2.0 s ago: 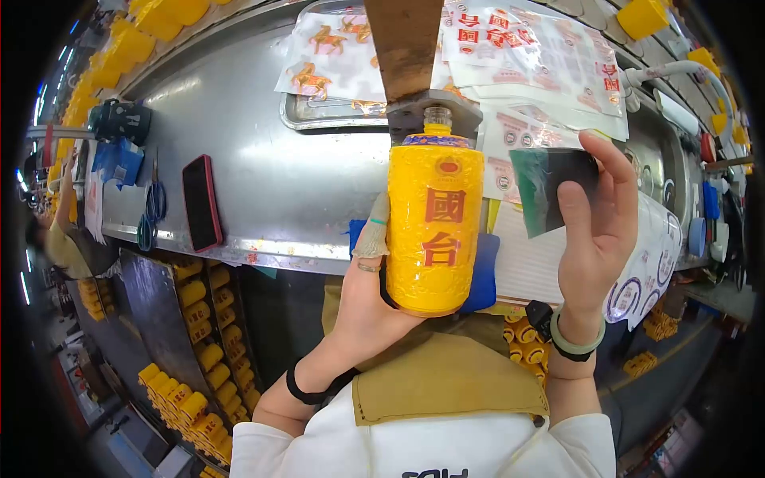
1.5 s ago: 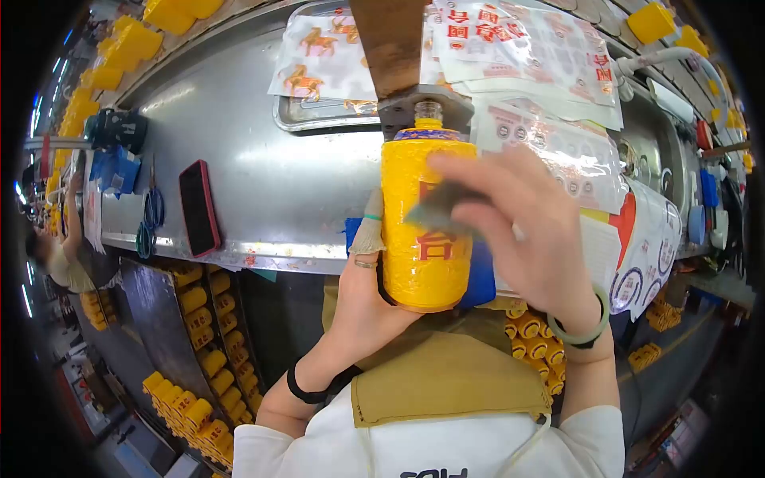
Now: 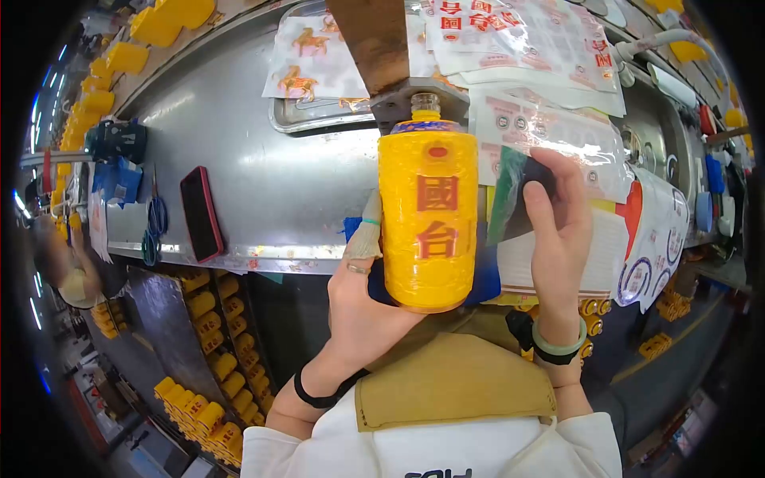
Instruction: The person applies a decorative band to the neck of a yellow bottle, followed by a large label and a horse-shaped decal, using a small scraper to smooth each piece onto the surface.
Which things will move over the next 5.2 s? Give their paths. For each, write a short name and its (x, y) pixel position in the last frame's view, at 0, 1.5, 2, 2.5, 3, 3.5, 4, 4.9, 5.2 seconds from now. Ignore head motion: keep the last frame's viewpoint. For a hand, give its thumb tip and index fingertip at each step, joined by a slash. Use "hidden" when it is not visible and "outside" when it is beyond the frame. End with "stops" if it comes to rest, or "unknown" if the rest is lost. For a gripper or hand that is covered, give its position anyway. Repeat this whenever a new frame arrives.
green and black scraper: (519, 195) (444, 131) (555, 166) (616, 181) (623, 199) (632, 159) (637, 122) (512, 256) (511, 261)
round emblem decal: hidden hidden hidden hidden (617, 182) (629, 158) (600, 178) (434, 274) (435, 274)
left hand: (448, 296)/(399, 207) (444, 289)/(390, 196) (451, 291)/(397, 204) (448, 292)/(410, 213) (454, 295)/(403, 207) (442, 285)/(395, 209) (444, 292)/(402, 211) (422, 293)/(376, 190) (429, 304)/(381, 198)
right hand: (530, 187)/(533, 153) (472, 139)/(427, 89) (527, 164)/(522, 142) (610, 187)/(602, 163) (624, 208)/(617, 178) (624, 155)/(630, 163) (629, 119)/(637, 120) (458, 260)/(477, 240) (452, 263)/(478, 247)

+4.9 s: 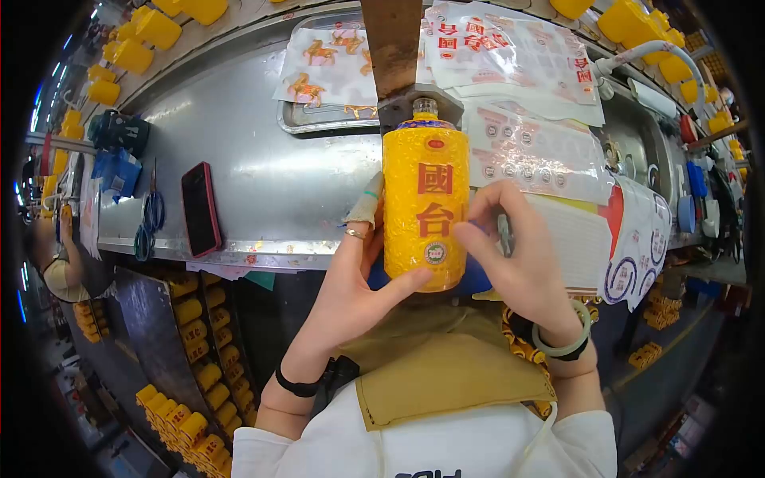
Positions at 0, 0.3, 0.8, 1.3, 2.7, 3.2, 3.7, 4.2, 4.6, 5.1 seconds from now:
green and black scraper: (504, 234) (504, 241) (498, 241) (498, 240) (491, 224) (477, 213) (497, 238) (499, 246) (487, 275) (481, 297)
round emblem decal: (435, 253) (435, 254) (434, 251) (434, 252) (434, 252) (433, 252) (433, 251) (432, 252) (432, 252) (463, 247)
left hand: (423, 273)/(382, 179) (431, 280)/(387, 187) (437, 285)/(388, 197) (433, 286)/(388, 198) (434, 283)/(388, 198) (441, 278)/(395, 197) (445, 269)/(398, 199) (453, 269)/(408, 207) (456, 288)/(408, 209) (436, 280)/(382, 194)
right hand: (457, 239)/(473, 221) (451, 243)/(473, 231) (443, 248)/(467, 233) (446, 246)/(467, 228) (477, 233)/(484, 192) (509, 224)/(497, 202) (512, 244)/(509, 221) (515, 242)/(515, 215) (497, 269)/(498, 252) (488, 289)/(489, 273)

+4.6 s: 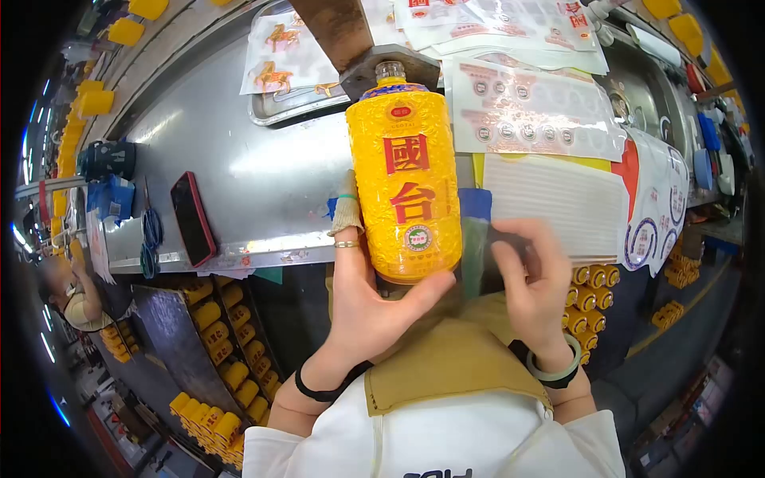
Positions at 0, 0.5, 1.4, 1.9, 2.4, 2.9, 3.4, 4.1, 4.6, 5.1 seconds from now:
green and black scraper: (488, 256) (480, 286) (507, 260) (510, 259) (490, 278) (473, 295) (505, 240) (503, 178) (486, 182) (488, 180)
round emblem decal: (417, 239) (454, 228) (416, 236) (415, 237) (413, 239) (455, 227) (446, 231) (423, 236) stops
left hand: (449, 279)/(385, 191) (429, 268)/(349, 179) (416, 268)/(420, 240) (427, 263)/(444, 245) (404, 259)/(354, 196) (417, 265)/(363, 197) (413, 262)/(356, 195) (401, 266)/(349, 195) (402, 265)/(356, 198) (402, 266)/(358, 201)
right hand: (499, 248)/(499, 229) (488, 275)/(487, 257) (519, 242)/(518, 223) (513, 242)/(515, 213) (488, 264)/(501, 248) (468, 279)/(479, 264) (510, 222)/(514, 200) (442, 190)/(466, 164) (424, 206)/(454, 175) (425, 207)/(455, 173)

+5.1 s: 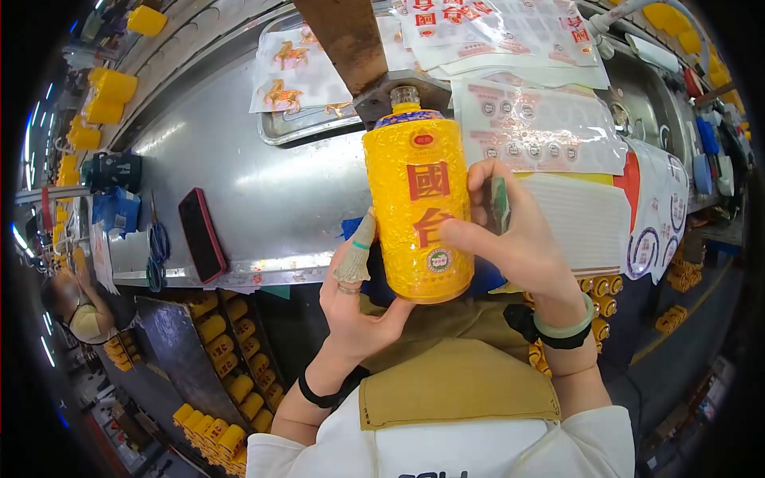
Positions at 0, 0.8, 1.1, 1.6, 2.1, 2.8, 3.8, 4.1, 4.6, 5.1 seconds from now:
green and black scraper: (500, 204) (499, 190) (475, 205) (468, 256) (459, 309) (544, 231) (527, 258) (471, 291) (513, 213) (501, 183)
round emblem decal: (439, 261) (422, 264) (419, 263) (442, 257) (469, 251) hidden hidden hidden hidden hidden
horse-shaped decal: (282, 96) (282, 96) (282, 96) (282, 96) (282, 96) (282, 96) (352, 158) (396, 200) (431, 192) (435, 198)
left hand: (416, 285)/(373, 224) (411, 284)/(370, 218) (414, 279)/(371, 217) (426, 285)/(369, 222) (421, 279)/(383, 226) (316, 149)/(287, 120) (375, 201)/(358, 133) (408, 255)/(345, 162) (380, 188)/(374, 146) (401, 196)/(370, 149)
right hand: (441, 231)/(468, 196) (515, 184)/(513, 130) (495, 250)/(480, 257) (455, 290)/(412, 291) (494, 301)/(481, 309) (499, 226)/(515, 197) (471, 255)/(482, 210) (414, 322)/(458, 192) (460, 233)/(466, 158) (447, 188)/(456, 131)

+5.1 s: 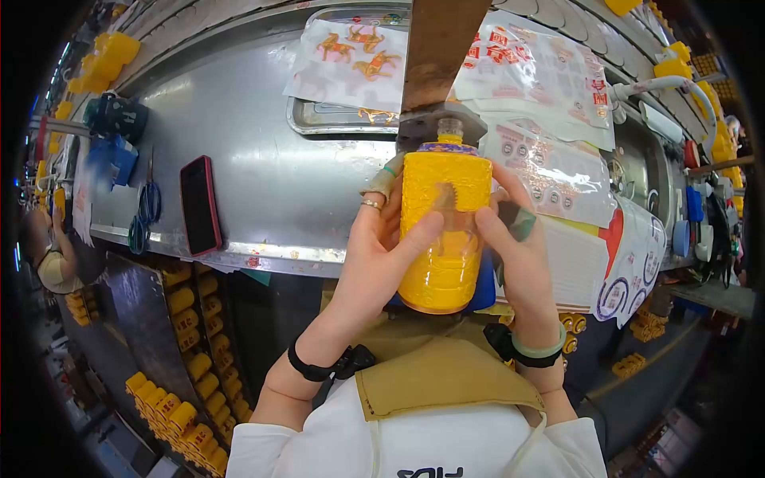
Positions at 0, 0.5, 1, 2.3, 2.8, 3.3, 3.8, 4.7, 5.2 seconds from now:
left hand: (438, 217)/(410, 166) (431, 216)/(402, 164) (448, 245)/(404, 166) (447, 253)/(406, 175) (449, 251)/(407, 172) (427, 229)/(401, 166) (427, 225)/(402, 165) (443, 255)/(409, 173) (445, 255)/(407, 173)

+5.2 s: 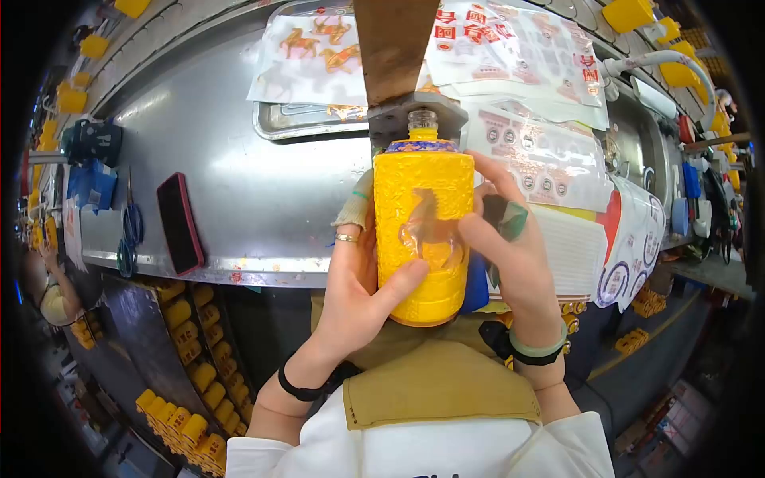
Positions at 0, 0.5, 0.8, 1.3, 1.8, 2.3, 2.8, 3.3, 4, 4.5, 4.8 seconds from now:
green and black scraper: (504, 217) (501, 217) (500, 222) (421, 189) (510, 206) (499, 231) (511, 216) (499, 226) (510, 225) (508, 214) (460, 202)
left hand: (426, 266)/(379, 176) (425, 264)/(378, 178) (425, 265)/(377, 178) (427, 264)/(379, 176) (447, 316)/(386, 210) (440, 307)/(399, 214) (439, 307)/(461, 232) (429, 277)/(369, 171) (400, 213)/(385, 156) (408, 212)/(387, 156) (311, 193)/(367, 157)
right hand: (456, 221)/(468, 159) (451, 224)/(462, 161) (462, 219)/(469, 160) (459, 190)/(419, 145) (512, 206)/(519, 167) (504, 220)/(512, 190) (532, 211)/(538, 179) (450, 225)/(471, 208) (482, 209)/(477, 203) (525, 203)/(515, 151) (469, 250)/(458, 221)

